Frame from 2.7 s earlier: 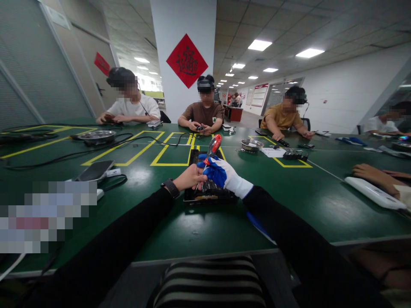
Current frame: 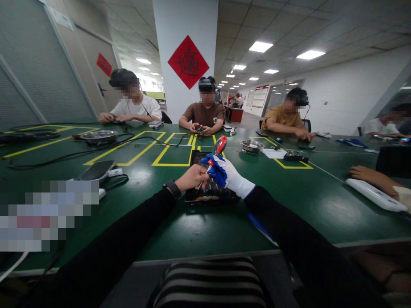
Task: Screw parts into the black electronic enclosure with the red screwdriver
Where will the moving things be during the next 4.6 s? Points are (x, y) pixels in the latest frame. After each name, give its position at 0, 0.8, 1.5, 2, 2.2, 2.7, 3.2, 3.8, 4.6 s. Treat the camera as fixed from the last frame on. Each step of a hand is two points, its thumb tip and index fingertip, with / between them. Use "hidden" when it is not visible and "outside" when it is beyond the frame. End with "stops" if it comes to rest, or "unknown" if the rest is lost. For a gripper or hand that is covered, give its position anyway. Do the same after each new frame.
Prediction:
red and black screwdriver: (215, 156) (232, 157) (235, 158) (233, 165) (232, 168) (236, 176) hidden hidden hidden
left hand: (213, 175)/(205, 183) (204, 160)/(206, 166) (209, 171)/(206, 165) (208, 172)/(209, 171) (209, 172)/(210, 171) (209, 174)/(210, 172) (209, 174)/(209, 170) (209, 174)/(205, 173) (210, 169)/(209, 172)
right hand: (212, 156)/(211, 156) (223, 158)/(223, 157) (232, 154)/(232, 156) unknown

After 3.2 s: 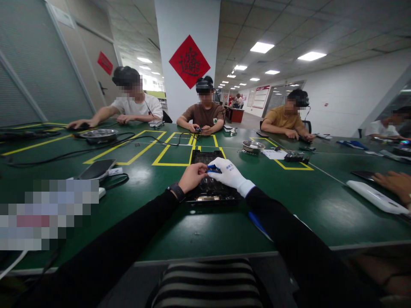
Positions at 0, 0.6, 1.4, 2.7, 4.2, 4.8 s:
left hand: (209, 175)/(210, 170) (209, 174)/(206, 173) (210, 170)/(210, 173) (212, 178)/(210, 181) (209, 166)/(211, 176) (210, 166)/(211, 177)
right hand: (211, 173)/(210, 167) (212, 174)/(209, 171) (213, 169)/(210, 168) (215, 177)/(215, 178) (213, 190)/(213, 190) (212, 191)/(214, 187)

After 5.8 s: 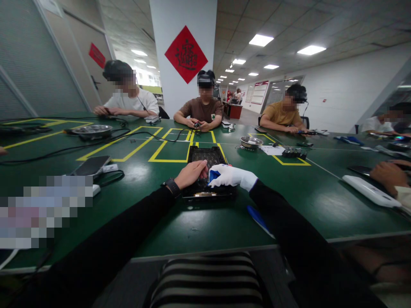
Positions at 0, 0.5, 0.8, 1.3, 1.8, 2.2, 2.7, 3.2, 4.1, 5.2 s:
left hand: (207, 161)/(208, 172) (208, 162)/(208, 174) (209, 167)/(207, 175) (209, 167)/(207, 174) (209, 167)/(207, 174) (209, 170)/(208, 174) (210, 168)/(207, 171) (210, 170)/(208, 173) (209, 171)/(209, 178) (210, 165)/(209, 176)
right hand: (210, 186)/(212, 181) (213, 175)/(210, 175) (217, 184)/(211, 183) (215, 187)/(210, 186) (214, 187)/(211, 187) (212, 171)/(210, 171) (210, 165)/(210, 165) (212, 166)/(213, 170) (216, 181)/(214, 182) (212, 186)/(213, 187)

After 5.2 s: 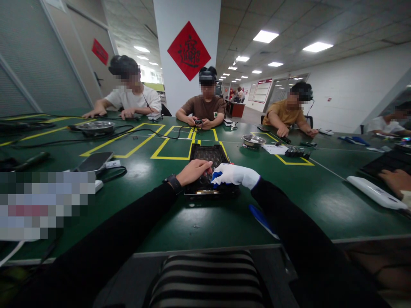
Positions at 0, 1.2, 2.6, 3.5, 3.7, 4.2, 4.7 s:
red and black screwdriver: hidden (235, 172) (226, 140) (227, 146) stops
left hand: (212, 162)/(211, 174) (212, 163)/(211, 173) (215, 156)/(212, 166) (220, 177)/(216, 181) stops

